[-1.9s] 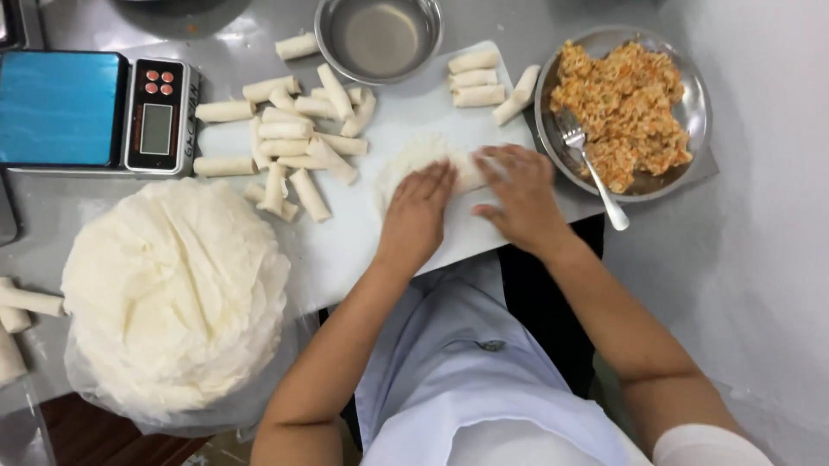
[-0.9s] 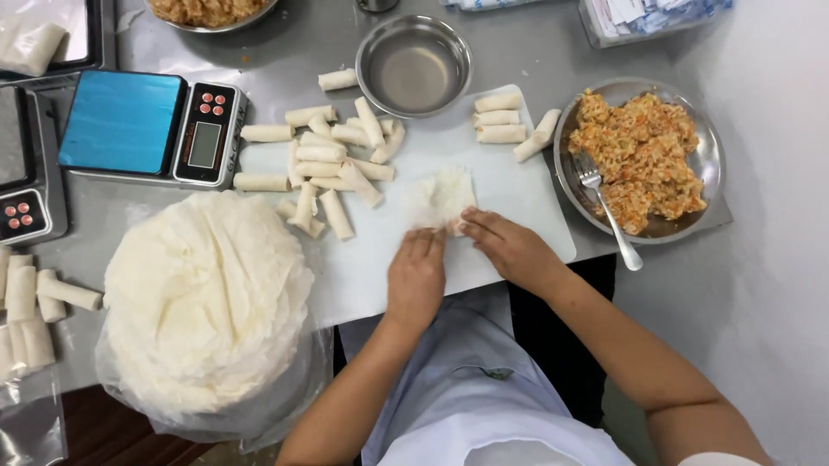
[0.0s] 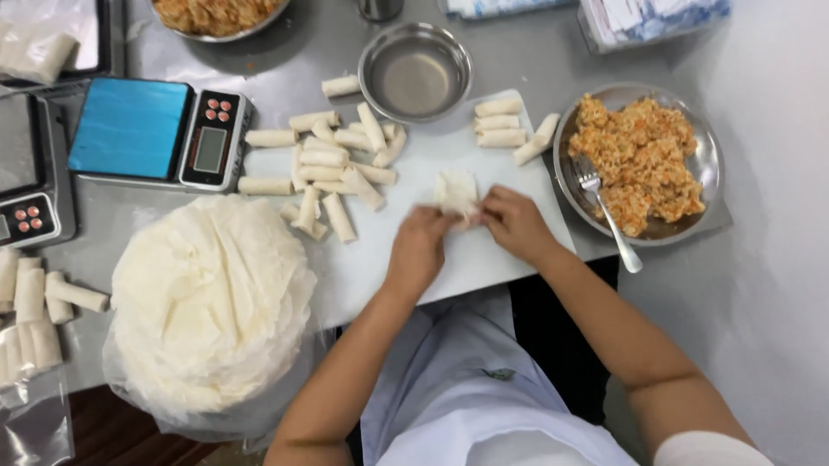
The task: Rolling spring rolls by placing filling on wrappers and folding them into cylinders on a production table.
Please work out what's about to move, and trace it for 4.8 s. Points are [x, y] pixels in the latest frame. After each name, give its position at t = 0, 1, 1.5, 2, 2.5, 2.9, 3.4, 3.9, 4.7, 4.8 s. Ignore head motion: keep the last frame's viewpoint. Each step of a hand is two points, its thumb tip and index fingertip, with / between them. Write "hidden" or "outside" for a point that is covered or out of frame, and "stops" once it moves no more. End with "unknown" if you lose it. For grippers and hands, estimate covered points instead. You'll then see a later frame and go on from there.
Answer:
spring roll in white wrapper: [459, 210] [458, 193] [459, 196] [458, 207] [457, 205] [460, 197] [462, 221] [455, 209] [409, 182] [363, 143]
left hand: [445, 227]/[461, 218] [432, 209]/[449, 187] [440, 212]/[452, 190] [445, 216]/[441, 175] [435, 207]/[443, 190] [434, 210]/[442, 179] [438, 228]/[443, 215] [441, 213]/[439, 196] [404, 288]/[402, 254] [321, 295]/[312, 271]
right hand: [474, 219]/[480, 221] [470, 208]/[467, 190] [472, 206]/[470, 195] [470, 221]/[474, 177] [471, 204]/[472, 185] [472, 190]/[467, 182] [468, 226]/[464, 210] [467, 210]/[444, 177] [406, 179]/[385, 153] [358, 153]/[347, 105]

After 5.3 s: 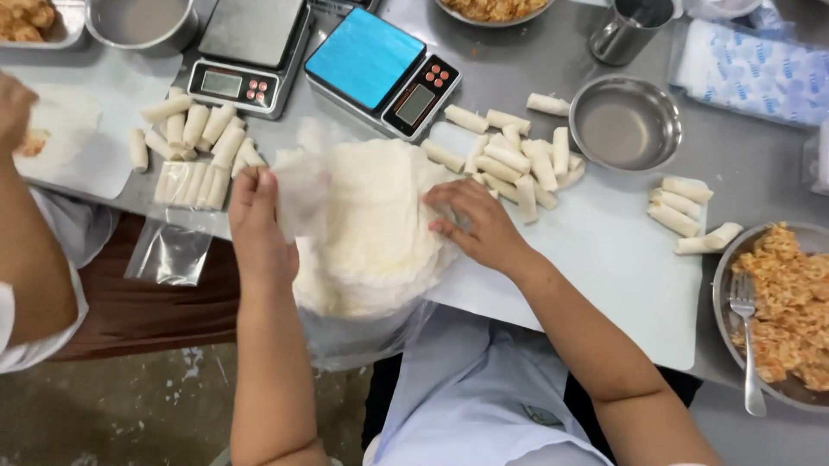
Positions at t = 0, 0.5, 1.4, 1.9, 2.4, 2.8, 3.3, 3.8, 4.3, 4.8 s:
white spring roll wrapper: [306, 181] [404, 188] [584, 254] [574, 264] [578, 272] [634, 300] [590, 262] [589, 261] [597, 265] [597, 265]
left hand: [265, 182]/[271, 184] [354, 178]/[350, 181] [545, 256]/[560, 209] [538, 262]/[551, 262] [583, 285]/[594, 237] [609, 311]/[606, 270] [548, 269]/[562, 258] [547, 311]/[563, 300] [574, 319]/[597, 308] [580, 340]/[595, 314]
right hand: [428, 225]/[424, 201] [457, 180]/[469, 155] [595, 321]/[604, 306] [595, 247]/[607, 244] [603, 280]/[598, 263] [677, 332]/[698, 302] [631, 285]/[640, 270] [576, 333]/[587, 317] [767, 369]/[777, 377] [746, 374]/[758, 388]

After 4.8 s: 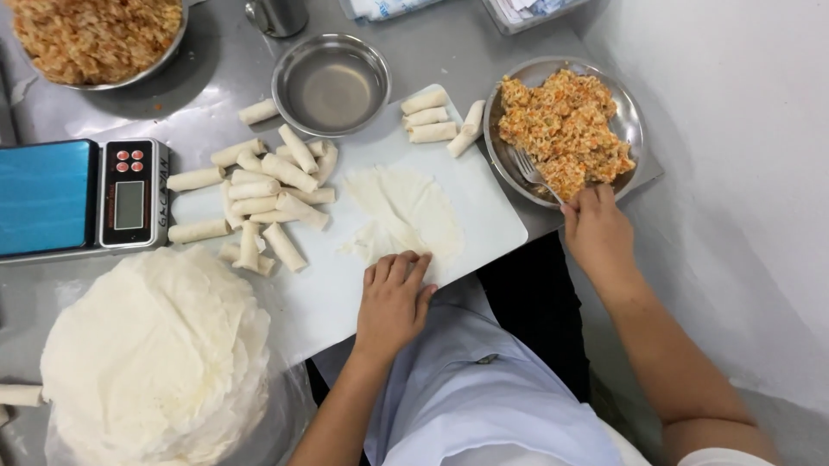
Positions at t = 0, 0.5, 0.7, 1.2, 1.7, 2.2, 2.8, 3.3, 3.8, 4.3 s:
white spring roll wrapper: [404, 216] [404, 216] [404, 216] [398, 217] [407, 202] [399, 197] [383, 202] [388, 202] [387, 189] [388, 196]
metal fork: [551, 190] [603, 200] [568, 202] [459, 226] [534, 180] [540, 189] stops
left hand: [433, 288]/[428, 257] [433, 285]/[430, 254] [430, 284]/[427, 253] [421, 278]/[420, 270] [383, 202]/[384, 192] [387, 227]/[398, 214] [376, 234]/[378, 220] [418, 256]/[407, 212] [400, 241]/[396, 207] [378, 211]/[382, 200]
right hand: [563, 209]/[577, 212] [655, 227]/[617, 211] [591, 210]/[577, 202] [487, 223]/[480, 224] [541, 187]/[554, 187] [421, 204]/[423, 183] [411, 225]/[397, 216] [380, 195]/[358, 166] [406, 215]/[397, 201] [396, 204]/[393, 194]

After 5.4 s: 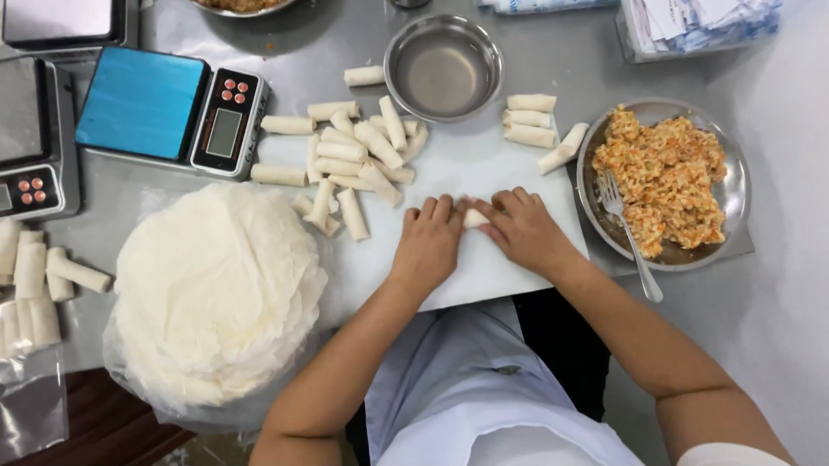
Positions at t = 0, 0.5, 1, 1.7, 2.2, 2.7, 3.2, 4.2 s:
white spring roll wrapper: [473, 217] [467, 214] [467, 214] [466, 199] [476, 225] [411, 181] [344, 181] [344, 181]
white spring roll wrapper: hidden hidden hidden hidden hidden [208, 291] [4, 290] [480, 259]
left hand: [459, 233]/[464, 205] [454, 225]/[454, 206] [451, 227]/[450, 210] [447, 199]/[451, 186] [452, 242]/[464, 224] [297, 319]/[273, 287] outside [486, 252]/[494, 241]
right hand: [479, 226]/[473, 202] [442, 129]/[445, 84] [482, 272]/[463, 227] [472, 202]/[473, 182] [483, 235]/[475, 217] [406, 197]/[403, 172] [304, 271]/[287, 254] [534, 245]/[540, 226]

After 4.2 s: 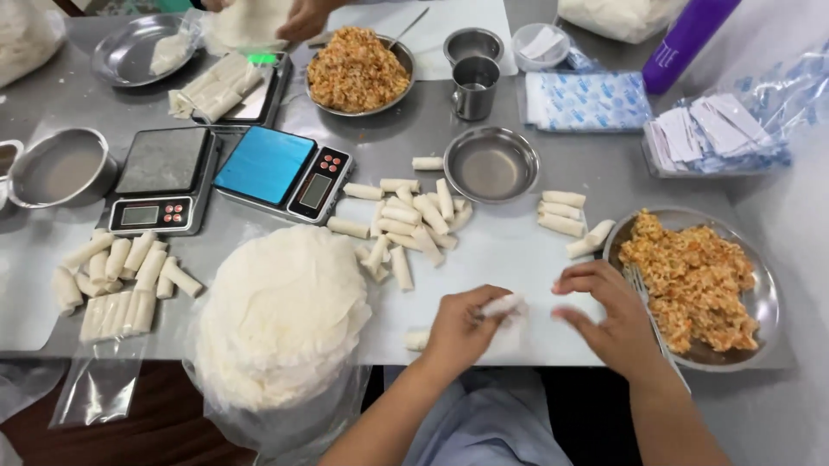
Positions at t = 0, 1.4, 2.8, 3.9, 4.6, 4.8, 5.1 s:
white spring roll wrapper: [503, 317] [505, 313] [506, 308] [509, 317] [517, 312] [524, 295] [512, 310]
metal fork: [646, 311] [646, 311] [666, 337] [553, 343] [616, 326] [670, 306] [677, 326]
left hand: [508, 310]/[516, 301] [454, 316]/[454, 306] [557, 355]/[559, 305] [483, 364]/[496, 364] [502, 311]/[494, 315] [485, 295]/[507, 272] [497, 340]/[517, 323]
right hand: [550, 308]/[555, 293] [552, 321]/[553, 312] [676, 365]/[685, 359] [590, 367]/[569, 358] [632, 348]/[629, 372] [644, 330]/[657, 308] [516, 337]/[522, 323]

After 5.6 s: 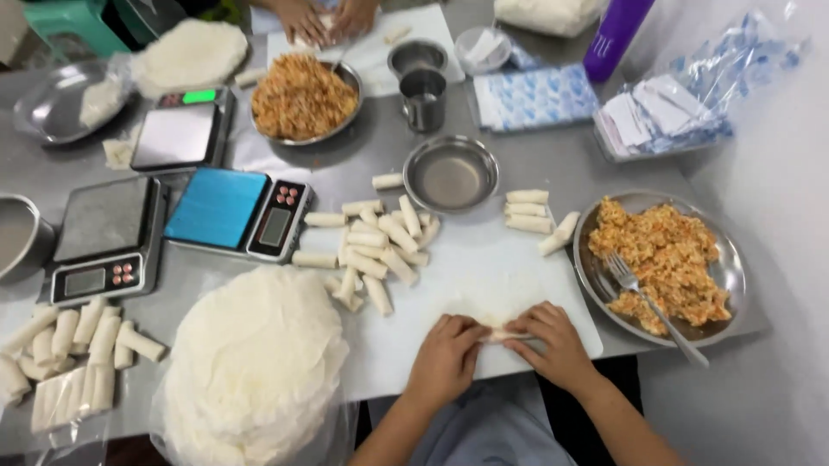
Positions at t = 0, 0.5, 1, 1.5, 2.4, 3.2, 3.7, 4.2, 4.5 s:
white spring roll wrapper: [496, 324] [493, 312] [479, 304] [482, 299] [484, 299] [486, 297] [487, 293] [486, 294] [488, 285]
left hand: [480, 345]/[490, 330] [450, 338]/[469, 304] [481, 342]/[482, 313] [484, 343]/[487, 307] [499, 358]/[496, 317] [466, 318]/[482, 299] [467, 295]/[477, 286] [468, 294]/[477, 285] [467, 291]/[478, 272]
right hand: [506, 342]/[505, 329] [521, 317]/[537, 318] [487, 329]/[494, 329] [502, 326]/[490, 311] [482, 303]/[457, 259] [495, 313]/[491, 295] [494, 290]/[492, 283] [496, 294]/[489, 281] [500, 294]/[489, 270]

